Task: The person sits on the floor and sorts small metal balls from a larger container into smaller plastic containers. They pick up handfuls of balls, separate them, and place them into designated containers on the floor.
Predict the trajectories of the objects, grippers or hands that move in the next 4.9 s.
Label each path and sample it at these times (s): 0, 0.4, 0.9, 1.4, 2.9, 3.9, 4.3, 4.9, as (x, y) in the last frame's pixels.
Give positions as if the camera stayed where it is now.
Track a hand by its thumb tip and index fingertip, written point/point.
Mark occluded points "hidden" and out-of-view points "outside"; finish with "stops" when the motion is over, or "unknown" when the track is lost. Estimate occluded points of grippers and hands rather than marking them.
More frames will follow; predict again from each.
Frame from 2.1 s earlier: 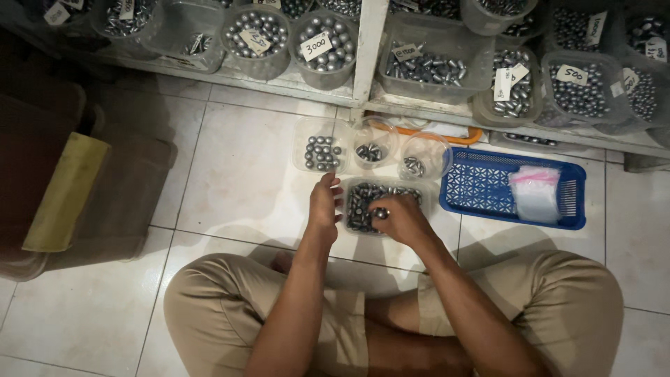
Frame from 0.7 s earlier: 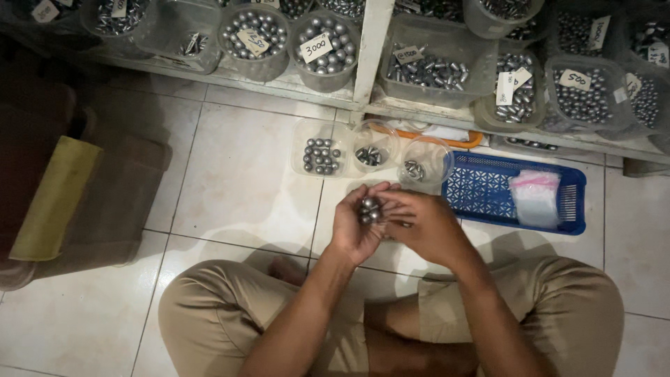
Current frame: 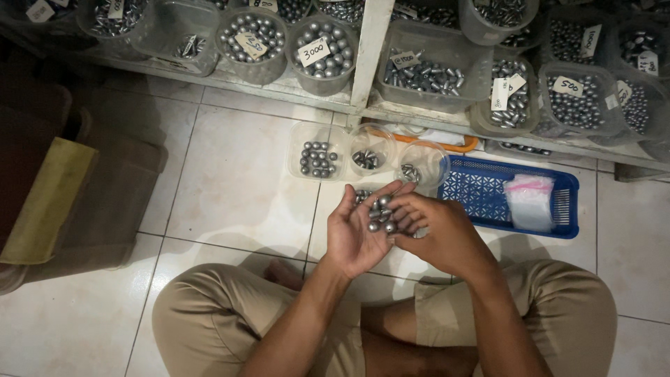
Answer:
handful of metal balls and sinkers: (380, 215) (379, 213) (356, 208) (332, 211) (309, 195) (371, 212) (367, 211) (360, 210)
round metal ball: (389, 227) (388, 227) (392, 214) (379, 198) hidden hidden hidden hidden
small oblong metal sinker: hidden hidden hidden hidden hidden (377, 212) (403, 205) (409, 196)
left hand: (347, 181)/(401, 179) (342, 182)/(398, 179) (328, 183)/(372, 175) (322, 194)/(342, 188) (285, 180)/(315, 169) (337, 182)/(390, 181) (339, 182)/(388, 180) (334, 181)/(379, 182)
right hand: (394, 239)/(387, 206) (392, 235)/(378, 216) (395, 225)/(388, 201) (383, 204)/(377, 190) (316, 146)/(318, 149) (381, 218)/(381, 209) (402, 210)/(394, 193) (414, 203)/(411, 190)

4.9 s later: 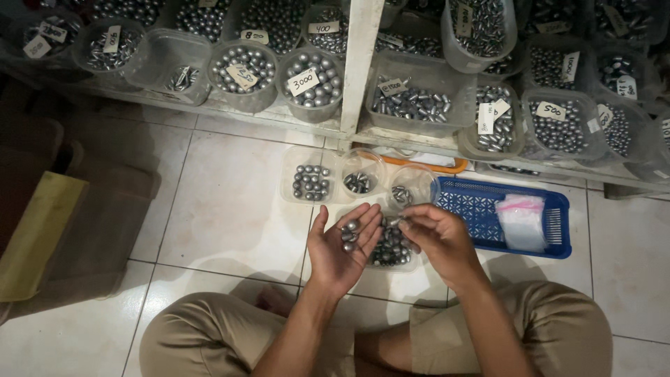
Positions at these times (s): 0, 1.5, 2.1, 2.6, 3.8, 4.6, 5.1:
handful of metal balls and sinkers: (350, 235) (350, 226) (362, 240) (355, 238) (320, 234) (300, 224) (299, 222)
left hand: (323, 206)/(368, 206) (326, 197)/(367, 202) (332, 197)/(392, 219) (317, 199)/(379, 204) (301, 209)/(324, 210) (273, 212)/(300, 206) (271, 210)/(302, 202)
right hand: (403, 228)/(400, 214) (370, 184)/(363, 175) (381, 238)/(369, 217) (388, 234)/(382, 213) (367, 240)/(364, 221) (316, 176)/(314, 178) (318, 166)/(319, 169)

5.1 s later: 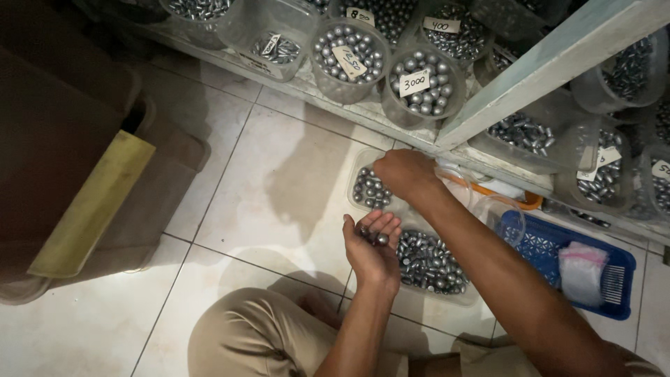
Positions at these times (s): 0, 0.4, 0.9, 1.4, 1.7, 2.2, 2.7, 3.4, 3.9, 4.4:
handful of metal balls and sinkers: (373, 236) (382, 236) (417, 243) (445, 260) (439, 261) (429, 259) (360, 239) (346, 235) (351, 231) (384, 233)
round metal ball: hidden (391, 240) (432, 256) (463, 274) (480, 272) (475, 273) (452, 263) hidden hidden hidden
left hand: (344, 216)/(378, 214) (347, 211)/(391, 206) (377, 213)/(434, 208) (405, 226)/(466, 226) (400, 227)/(459, 228) (398, 225)/(448, 228) (349, 220)/(365, 214) (333, 220)/(347, 213) (310, 220)/(354, 200) (321, 220)/(393, 192)
right hand: (394, 175)/(395, 179) (401, 193)/(395, 198) (435, 268)/(428, 245) (465, 284)/(467, 257) (479, 290)/(475, 258) (471, 289)/(478, 263) (455, 275)/(454, 252) (375, 196)/(366, 186) (371, 206)/(363, 186) (423, 250)/(423, 227)

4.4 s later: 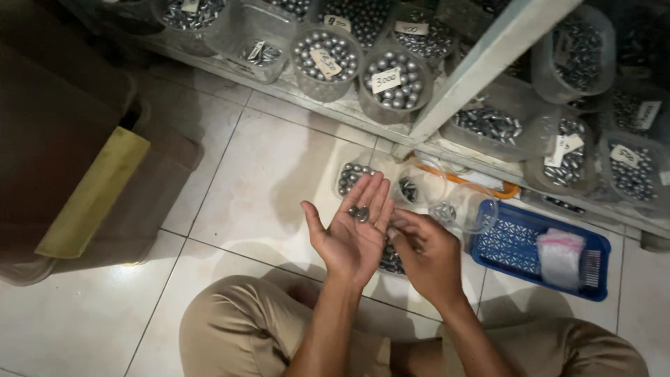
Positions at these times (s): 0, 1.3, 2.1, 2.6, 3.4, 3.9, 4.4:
handful of metal balls and sinkers: (359, 214) (413, 248) (407, 244) (404, 241) (412, 239) hidden hidden
small oblong metal sinker: hidden (468, 243) (467, 240) (436, 181) hidden hidden hidden
left hand: (300, 203)/(367, 177) (412, 223)/(438, 228) (416, 226)/(430, 221) (402, 212)/(427, 216) (395, 205)/(440, 220) (421, 217)/(463, 246) (424, 221)/(458, 245)
right hand: (395, 229)/(395, 208) (461, 257)/(473, 230) (471, 248)/(473, 232) (440, 191)/(433, 174) (459, 221)/(446, 214) (450, 262)/(442, 242) (456, 264)/(447, 247)

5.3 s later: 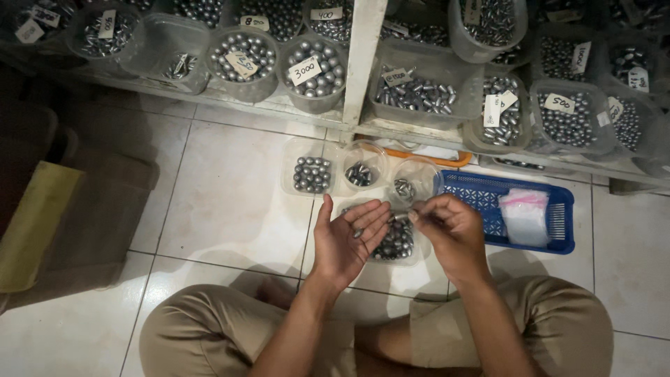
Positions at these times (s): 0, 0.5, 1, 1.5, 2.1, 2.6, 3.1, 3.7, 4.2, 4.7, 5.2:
small oblong metal sinker: (412, 215) (369, 171) hidden hidden hidden hidden hidden hidden hidden hidden hidden
small oblong metal sinker: (357, 232) (348, 228) (346, 226) (364, 230) (374, 243) (384, 229) (415, 220) (439, 198) (423, 187) hidden hidden
left hand: (324, 194)/(378, 202) (321, 193)/(366, 198) (315, 193)/(363, 195) (318, 191)/(381, 195) (323, 197)/(388, 194) (326, 197)/(384, 195) (347, 198)/(372, 205) (359, 204)/(378, 209) (342, 198)/(354, 199) (332, 202)/(338, 201) (328, 206)/(327, 211)
right hand: (412, 216)/(420, 211) (370, 172)/(369, 168) (371, 170)/(365, 162) (370, 238)/(359, 222) (374, 243)/(372, 236) (389, 239)/(386, 225) (423, 224)/(415, 205) (438, 200)/(441, 188) (435, 194)/(429, 183) (411, 232)/(403, 217) (393, 251)/(383, 232)

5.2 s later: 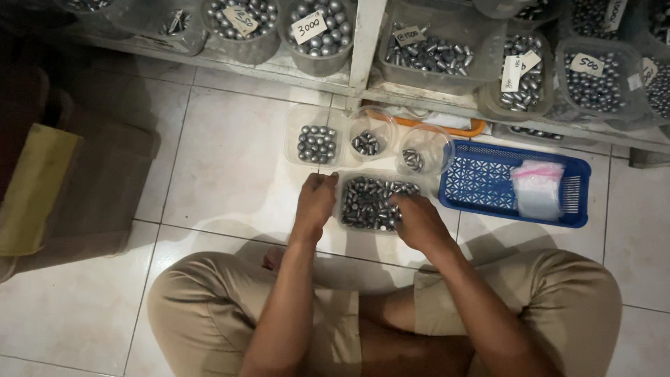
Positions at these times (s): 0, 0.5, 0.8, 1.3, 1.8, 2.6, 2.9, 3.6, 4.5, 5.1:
left hand: (334, 176)/(332, 183) (333, 184)/(333, 184) (323, 208)/(328, 199) (327, 198)/(334, 192) (326, 197)/(335, 189) (326, 190)/(333, 183) (342, 187)/(349, 182) (374, 176)/(402, 177) (367, 181)/(399, 181) (358, 175)/(391, 179)
right hand: (399, 223)/(390, 204) (393, 220)/(386, 194) (366, 224)/(372, 188) (353, 225)/(347, 196) (359, 222)/(352, 201) (366, 213)/(364, 207) (373, 210)/(374, 201) (369, 232)/(357, 197) (392, 220)/(375, 194) (405, 208)/(402, 182)

